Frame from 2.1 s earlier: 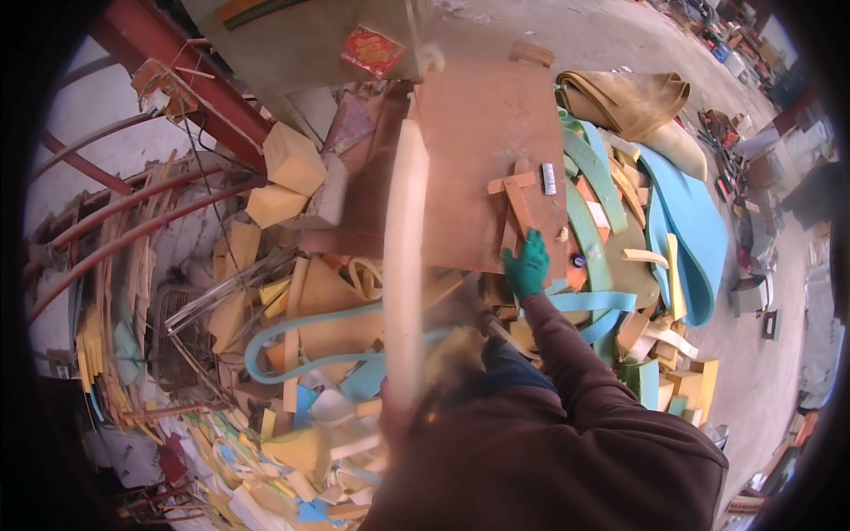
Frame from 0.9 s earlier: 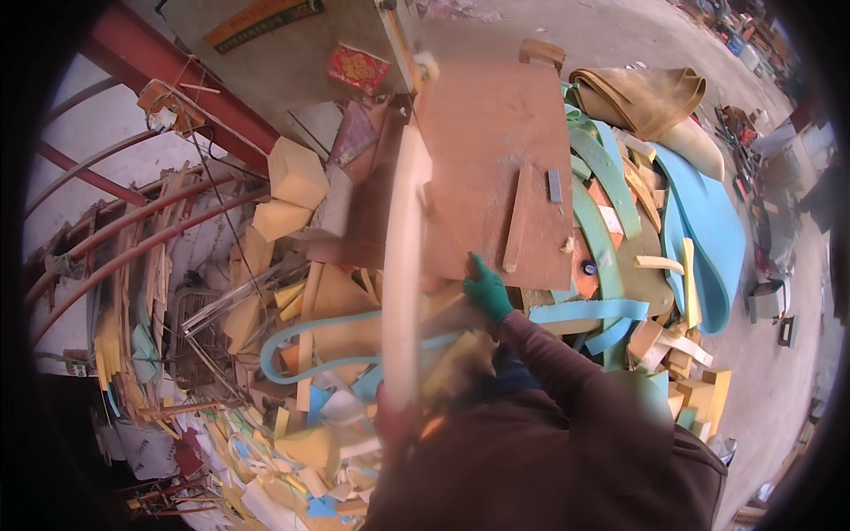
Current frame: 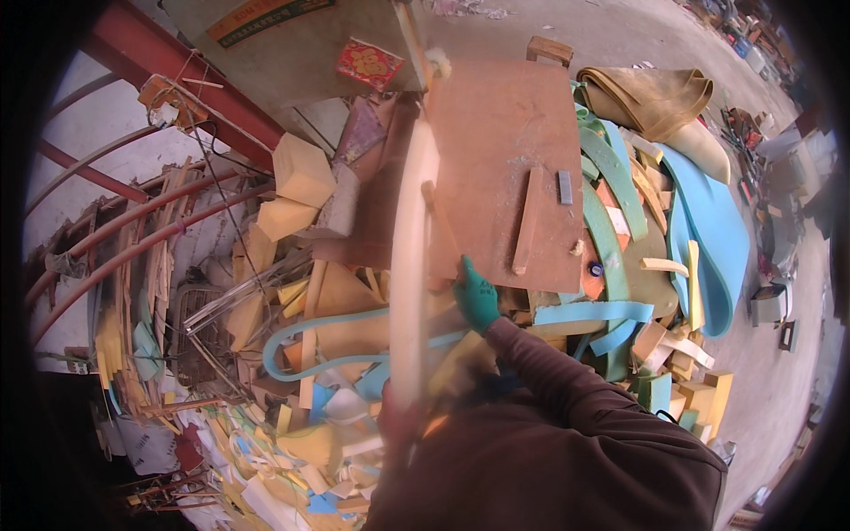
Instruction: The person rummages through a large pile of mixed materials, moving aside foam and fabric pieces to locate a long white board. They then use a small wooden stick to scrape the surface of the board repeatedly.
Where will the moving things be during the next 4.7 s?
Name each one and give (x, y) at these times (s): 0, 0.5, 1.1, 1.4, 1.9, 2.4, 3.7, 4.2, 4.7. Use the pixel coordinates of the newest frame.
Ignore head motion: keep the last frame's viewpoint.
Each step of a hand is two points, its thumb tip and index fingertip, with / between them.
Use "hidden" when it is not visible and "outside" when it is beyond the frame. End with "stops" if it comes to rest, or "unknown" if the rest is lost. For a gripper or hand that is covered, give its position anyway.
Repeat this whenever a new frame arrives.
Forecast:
long white foam board: (409, 255) (408, 254) (409, 248) (410, 239) (409, 228) (409, 226) (414, 213) (412, 228) (412, 221)
T-shaped wooden push stick: (444, 228) (444, 225) (445, 214) (446, 205) (449, 196) (444, 246) (447, 203) (448, 246) (444, 241)
left hand: (418, 401)/(395, 378) (416, 396)/(391, 374) (414, 383)/(392, 362) (413, 375)/(388, 356) (410, 358)/(390, 340) (411, 358)/(388, 337) (416, 354)/(386, 332) (411, 386)/(389, 368) (412, 376)/(387, 358)
right hand: (455, 284)/(463, 257) (455, 281)/(462, 255) (458, 269)/(463, 244) (457, 260)/(462, 236) (460, 247)/(463, 226) (462, 305)/(466, 277) (459, 255)/(461, 232) (469, 302)/(468, 273) (462, 302)/(466, 275)

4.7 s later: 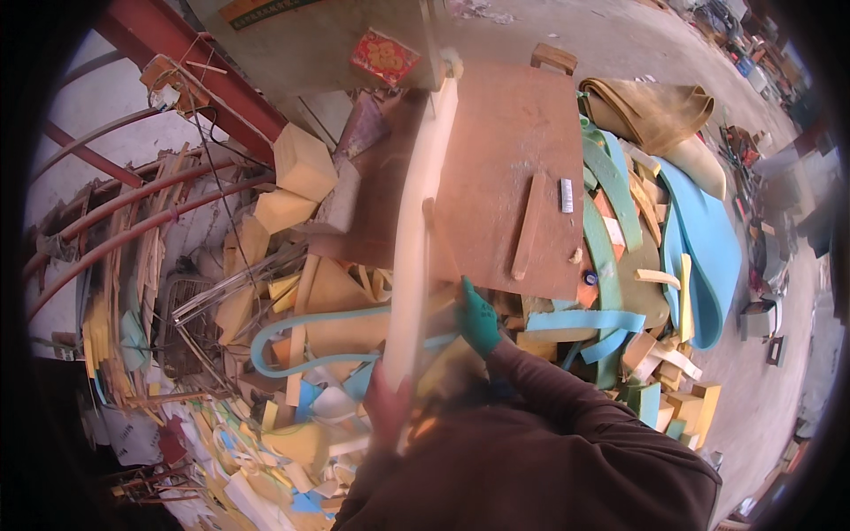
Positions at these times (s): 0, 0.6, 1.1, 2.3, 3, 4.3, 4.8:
long white foam board: (413, 220) (416, 210) (420, 191) (421, 180) (420, 192) (427, 164) (430, 144)
T-shaped wooden push stick: (444, 243) (447, 219) (451, 201) (450, 205) (449, 241) (450, 235) (450, 209)
left hand: (407, 378)/(382, 359) (410, 351)/(386, 331) (409, 325)/(383, 308) (408, 299)/(382, 281) (399, 364)/(381, 354) (411, 297)/(392, 292) (417, 266)/(396, 259)
right hand: (459, 305)/(464, 278) (459, 279)/(464, 254) (461, 258)/(465, 236) (459, 262)/(466, 236) (462, 297)/(468, 272) (467, 291)/(470, 263) (463, 268)/(469, 241)

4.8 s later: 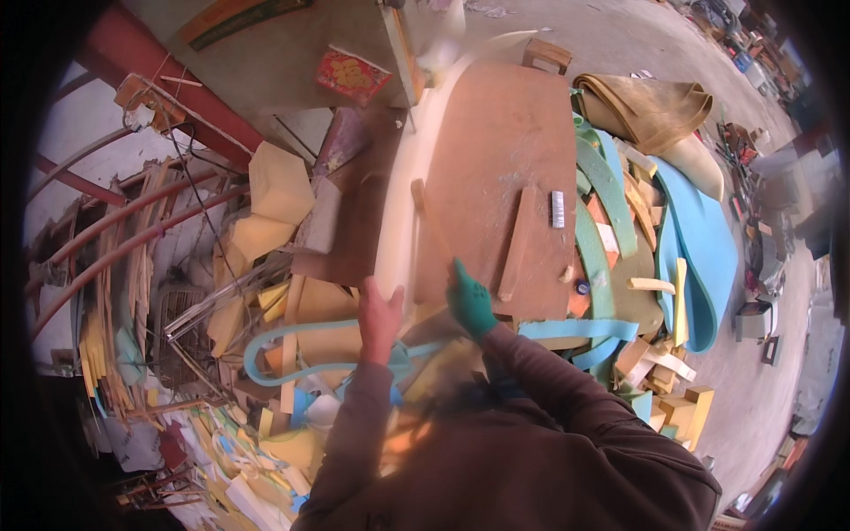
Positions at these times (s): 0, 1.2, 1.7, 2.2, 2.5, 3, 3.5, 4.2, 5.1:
long white foam board: (412, 157) (417, 146) (417, 139) (417, 139) (421, 133) (421, 133) (421, 133) (425, 120) (427, 115)
straight wooden stick: (517, 243) (517, 243) (517, 243) (517, 243) (517, 243) (517, 243) (418, 367) (386, 283) (391, 252)
left hand: (401, 288)/(379, 280) (405, 268)/(381, 263) (403, 242)/(378, 233) (388, 233)/(375, 229) (391, 254)/(386, 256) (503, 283)/(496, 272) (422, 382)/(416, 379) (377, 323)/(380, 330) (384, 292)/(383, 299)
right hand: (449, 287)/(454, 259) (453, 299)/(456, 273) (453, 273)/(458, 249) (452, 300)/(455, 275) (454, 295)/(457, 267) (458, 292)/(472, 265) (462, 291)/(465, 261) (455, 288)/(459, 261) (451, 284)/(455, 262)

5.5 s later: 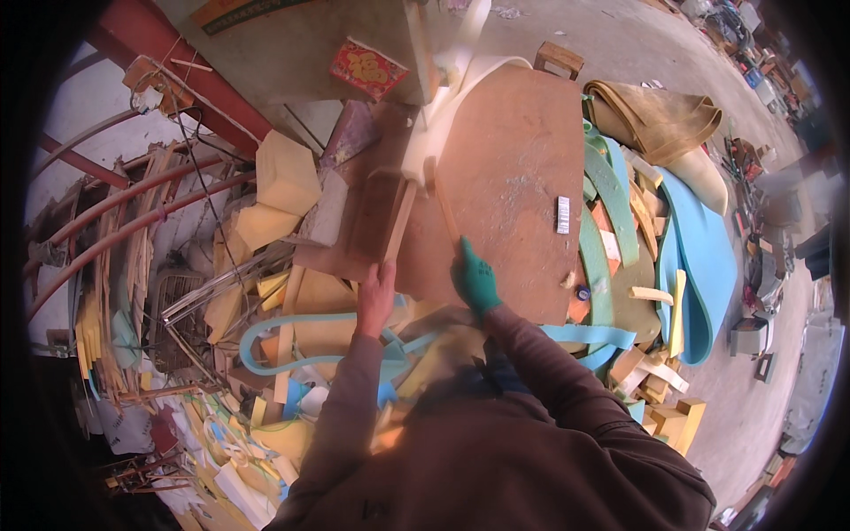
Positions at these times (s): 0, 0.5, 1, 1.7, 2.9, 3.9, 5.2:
long white foam board: (442, 98) (444, 92) (449, 88) (446, 94) (449, 92) (449, 74) (400, 90)
T-shaped wooden push stick: (445, 206) (446, 206) (459, 190) (458, 162) (461, 157) (464, 141) (476, 152)
straight wooden stick: (400, 226) (403, 210) (405, 201) (408, 191) (404, 182) (484, 257) (568, 216)
left hand: (393, 266)/(385, 267) (392, 245)/(390, 260) (395, 233)/(392, 249) (400, 221)/(394, 235) (398, 208)/(389, 217) (479, 305)/(464, 290) (466, 64)/(438, 45)
right hand: (457, 261)/(460, 238) (457, 262)/(460, 243) (470, 240)/(475, 218) (475, 209)/(476, 192) (482, 200)/(480, 187) (486, 180)/(484, 163) (482, 185)/(483, 160)

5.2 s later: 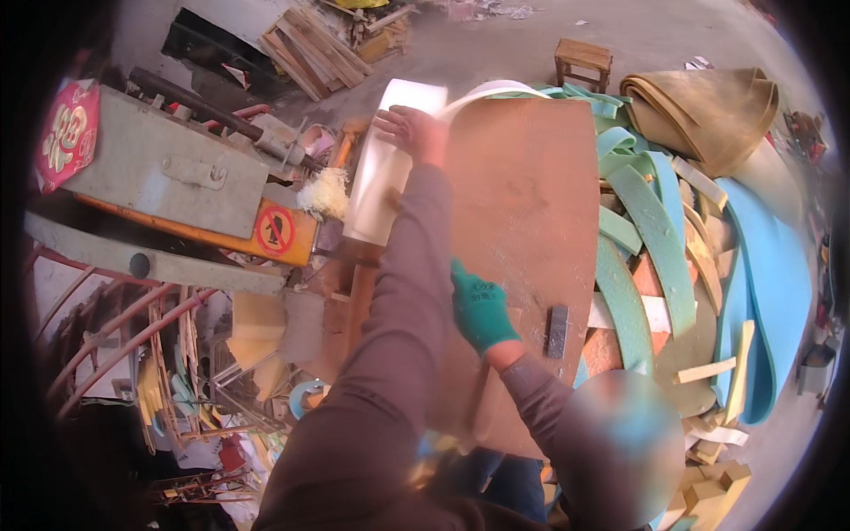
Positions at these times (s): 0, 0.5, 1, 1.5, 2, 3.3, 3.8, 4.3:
long white foam board: (389, 153) (387, 162) (540, 88) (726, 189) (655, 349) (629, 455) (430, 467) (418, 416)
T-shaped wooden push stick: (445, 252) (448, 259) (658, 293) (788, 355) (658, 457) hidden hidden (562, 304)
thin cream foam strip: (485, 90) (460, 90) (600, 28) (804, 138) (698, 332) (705, 365) stops
left hand: (428, 122)/(387, 107) (429, 130)/(383, 109) (558, 40)/(538, 16) (769, 95)/(745, 99) (689, 329)/(697, 304) (451, 465)/(488, 453) (325, 497)/(329, 497) (359, 507)/(356, 504)
right hand: (457, 294)/(454, 263) (459, 295)/(459, 263) (645, 367)/(650, 341) (764, 363)/(768, 354) (636, 476)/(636, 469) (611, 354)/(623, 340) (629, 324)/(610, 300) (442, 447)/(438, 431)

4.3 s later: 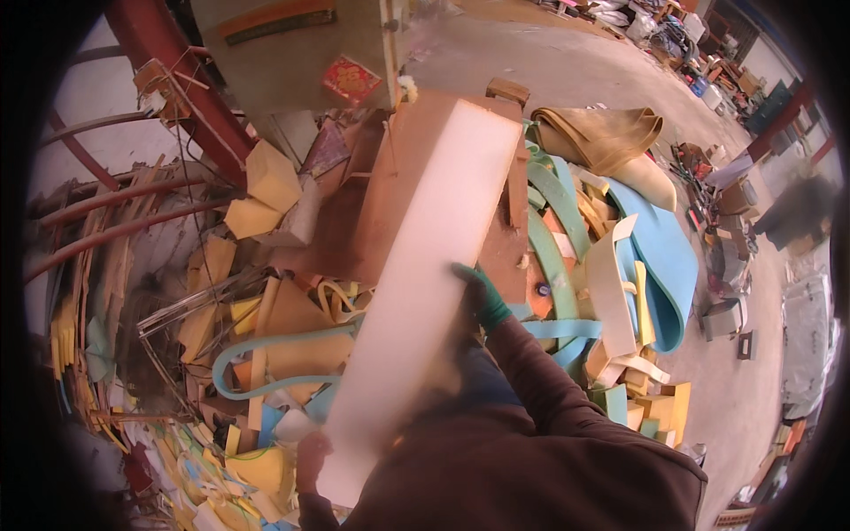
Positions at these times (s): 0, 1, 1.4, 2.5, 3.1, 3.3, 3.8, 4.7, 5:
long white foam board: (418, 272) (385, 352) (323, 393) (150, 357) (359, 315) (399, 334) (393, 339) (386, 321) (387, 318)
left hand: (329, 450)/(326, 446) (334, 493)/(332, 489) (262, 498)/(264, 503) (236, 465)/(219, 450) (333, 462)/(315, 440) (361, 467)/(347, 456) (350, 460)/(327, 436) (346, 421)/(339, 405) (349, 419)/(341, 403)
right hand: (457, 268)/(447, 264) (410, 312)/(407, 312) (398, 362)/(382, 355) (170, 377)/(158, 351) (391, 298)/(379, 300) (436, 291)/(430, 303) (433, 282)/(422, 287) (464, 250)/(486, 234) (511, 222)/(531, 205)

